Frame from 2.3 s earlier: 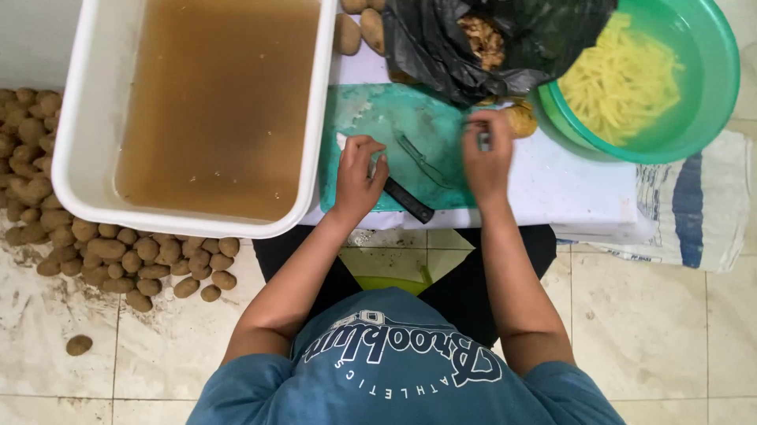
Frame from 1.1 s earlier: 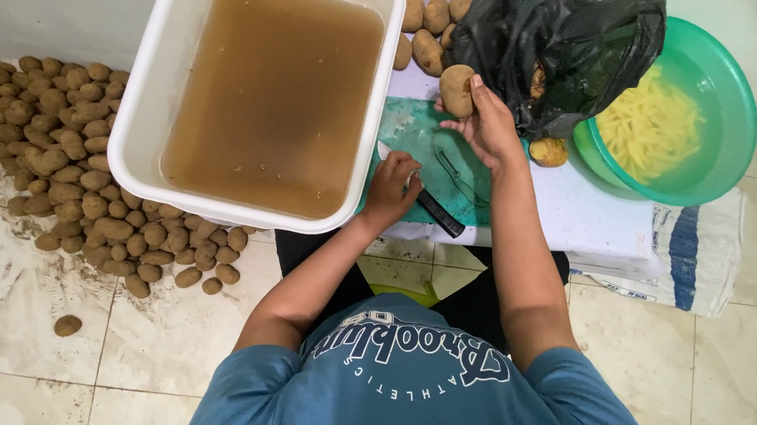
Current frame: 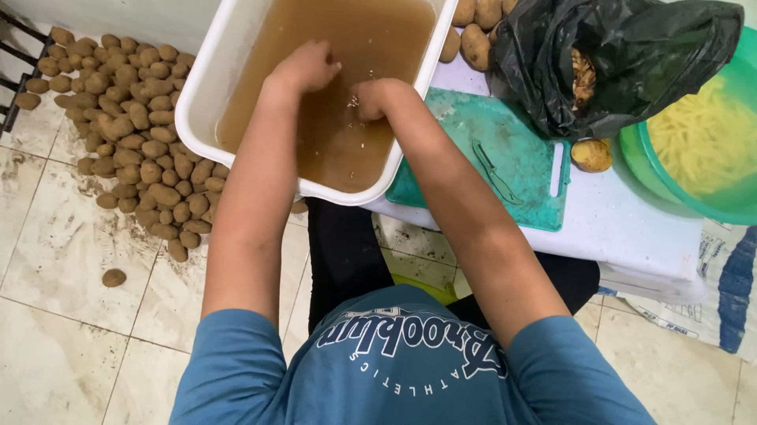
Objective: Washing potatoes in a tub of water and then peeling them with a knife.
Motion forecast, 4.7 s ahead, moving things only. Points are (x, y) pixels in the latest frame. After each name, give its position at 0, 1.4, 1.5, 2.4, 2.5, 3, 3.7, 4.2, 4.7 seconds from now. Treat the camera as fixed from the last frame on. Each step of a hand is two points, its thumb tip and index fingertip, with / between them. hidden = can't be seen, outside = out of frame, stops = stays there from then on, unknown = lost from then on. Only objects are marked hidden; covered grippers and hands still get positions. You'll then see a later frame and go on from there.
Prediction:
yellow-brown whole potato: hidden (370, 47) (373, 45) (371, 44) (371, 45) (369, 46) (368, 59) (360, 62) (341, 54)
left hand: (333, 67)/(326, 63) (370, 41)/(361, 40) (371, 49)/(360, 40) (363, 66)/(360, 34) (362, 67)/(360, 35) (360, 65)/(356, 40) (362, 38)/(345, 52) (360, 29)/(350, 38) (314, 15)/(324, 44)
right hand: (370, 116)/(365, 113) (391, 1)/(368, 25) (395, 0)/(373, 24) outside/(368, 24) outside/(368, 24) outside/(365, 26) (374, 9)/(362, 36) (362, 19)/(360, 69) (340, 36)/(335, 44)

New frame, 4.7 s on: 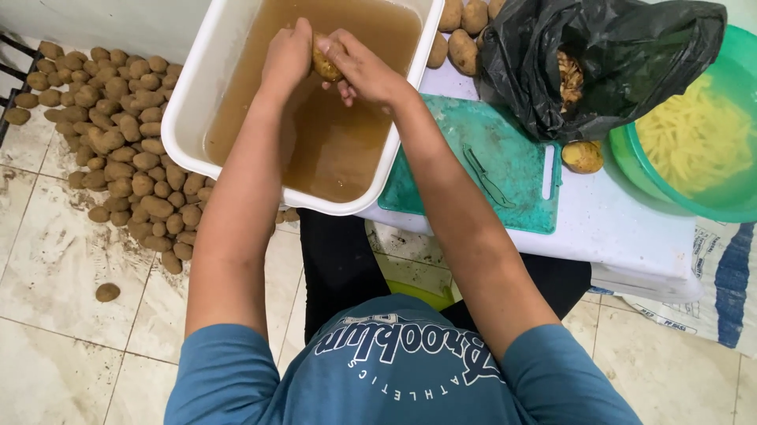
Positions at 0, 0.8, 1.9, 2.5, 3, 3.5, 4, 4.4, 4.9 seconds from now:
yellow-brown whole potato: (328, 60) (340, 49) (333, 61) (333, 65) (333, 67) (348, 54) (351, 56) (354, 55) (358, 61)
left hand: (300, 23)/(311, 51) (317, 17)/(332, 33) (310, 23)/(311, 60) (308, 115)/(319, 134) (319, 30)/(323, 29) (327, 19)/(332, 23) (338, 28)/(323, 36) (318, 12)/(313, 30) (353, 43)/(343, 45)
right hand: (326, 44)/(322, 51) (353, 25)/(339, 22) (319, 52)/(337, 64) (371, 153)/(351, 114) (328, 91)/(341, 48) (350, 13)/(331, 43) (364, 12)/(337, 35) (377, 4)/(339, 46) (375, 12)/(345, 42)

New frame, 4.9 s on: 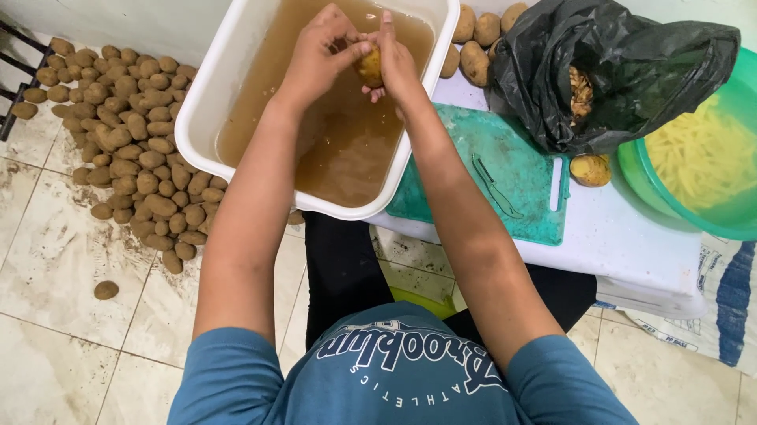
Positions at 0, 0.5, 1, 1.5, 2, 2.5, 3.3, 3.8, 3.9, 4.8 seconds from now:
yellow-brown whole potato: (369, 65) (359, 67) (352, 140) (340, 72) (360, 63) (359, 51) (349, 52) (368, 59) (367, 50) (356, 56)
left hand: (365, 47)/(356, 49) (330, 18)/(324, 37) (311, 118)/(307, 119) (320, 16)/(327, 13) (358, 34)/(352, 27) (360, 35)/(356, 33) (320, 4)/(365, 90) (360, 36)/(360, 43) (344, 21)/(356, 39) (353, 28)/(339, 57)
right hand: (389, 17)/(357, 46) (371, 23)/(349, 57) (358, 165)/(355, 133) (329, 86)/(331, 63) (372, 23)/(350, 27) (376, 28)/(368, 22) (364, 28)/(344, 38) (393, 21)/(374, 42) (394, 20)/(376, 36) (371, 27)/(352, 47)

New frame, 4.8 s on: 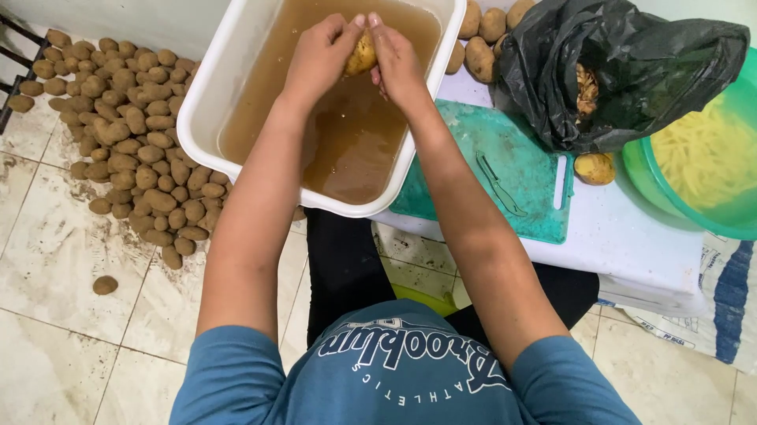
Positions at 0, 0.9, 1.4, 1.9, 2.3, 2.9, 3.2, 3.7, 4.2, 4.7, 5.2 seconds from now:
yellow-brown whole potato: (361, 52) (361, 39) (371, 45) (375, 50) (356, 84) (349, 72) (371, 50) (351, 50) (363, 70) (433, 100) (479, 163)
left hand: (358, 23)/(343, 53) (373, 57)/(358, 25) (372, 67)/(351, 20) (357, 38)/(360, 28) (302, 97)/(298, 98) outside/(325, 8) (371, 38)/(372, 27) (338, 13)/(329, 46) (314, 2)/(334, 27) (334, 15)/(348, 28) (466, 111)/(467, 95)
right hand: (377, 23)/(356, 43) (382, 21)/(371, 21) (388, 32)/(380, 22) (391, 29)/(379, 23) (351, 96)/(358, 71) (346, 59)/(350, 51) (387, 24)/(367, 41) (370, 33)/(353, 30) (359, 92)/(375, 58) (418, 122)/(429, 75) (465, 180)/(478, 146)

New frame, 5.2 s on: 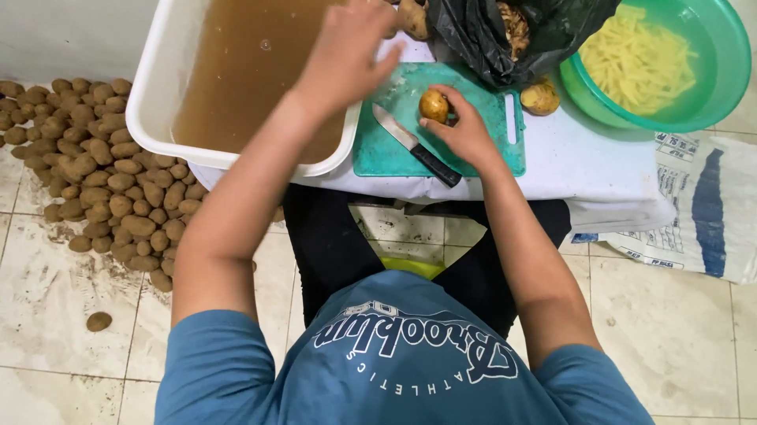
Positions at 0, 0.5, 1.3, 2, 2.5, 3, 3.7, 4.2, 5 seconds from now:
yellow-brown whole potato: (434, 106) (441, 105) (414, 110) (424, 121) (428, 120) (448, 129) (397, 113) (387, 121) (402, 121)
black-handled knife: (415, 145) (415, 145) (415, 145) (415, 145) (415, 145) (415, 145) (415, 145) (451, 116) (503, 114)
green vegetable peeler: (454, 122) (454, 122) (454, 122) (438, 129) (441, 128) (474, 110) (468, 115) stops
left hand: (398, 46)/(394, 28) (452, 121)/(438, 89) (409, 97)/(415, 83) (411, 93)/(422, 110) (418, 94)/(427, 101) (441, 100)/(450, 108) (384, 91)/(396, 92) (373, 104)/(386, 97) (401, 106)/(404, 101)
right hand: (425, 126)/(430, 89) (442, 132)/(452, 92) (451, 139)/(467, 129) (452, 141)/(442, 156) (454, 137)/(449, 155) (485, 119)/(475, 129) (461, 121)/(475, 121) (454, 141)/(472, 132) (465, 137)/(468, 119)

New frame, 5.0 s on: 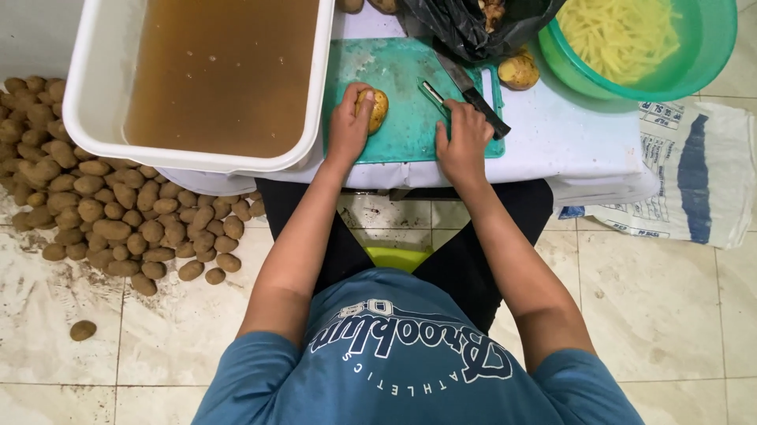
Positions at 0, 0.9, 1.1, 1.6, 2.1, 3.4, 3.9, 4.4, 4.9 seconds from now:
yellow-brown whole potato: (373, 110) (391, 90) (389, 87) (392, 92) (392, 94) (391, 100) (395, 103) (398, 105) (393, 93)
green vegetable peeler: (439, 103) (417, 97) (417, 94) (404, 99) (404, 99) (411, 94) (413, 95) (419, 98) (412, 94)
left hand: (370, 94)/(373, 90) (377, 70)/(377, 74) (377, 67)/(380, 68) (376, 73)/(389, 75) (377, 74)/(390, 73) (382, 78)/(392, 75) (387, 79)/(400, 75) (387, 85)/(399, 80) (378, 73)/(395, 62)
right hand: (439, 123)/(441, 104) (425, 105)/(427, 105) (426, 105)/(421, 104) (411, 109)/(407, 107) (411, 108)/(408, 104) (421, 99)/(413, 112) (427, 98)/(419, 93) (425, 99)/(418, 85) (419, 103)/(415, 79)

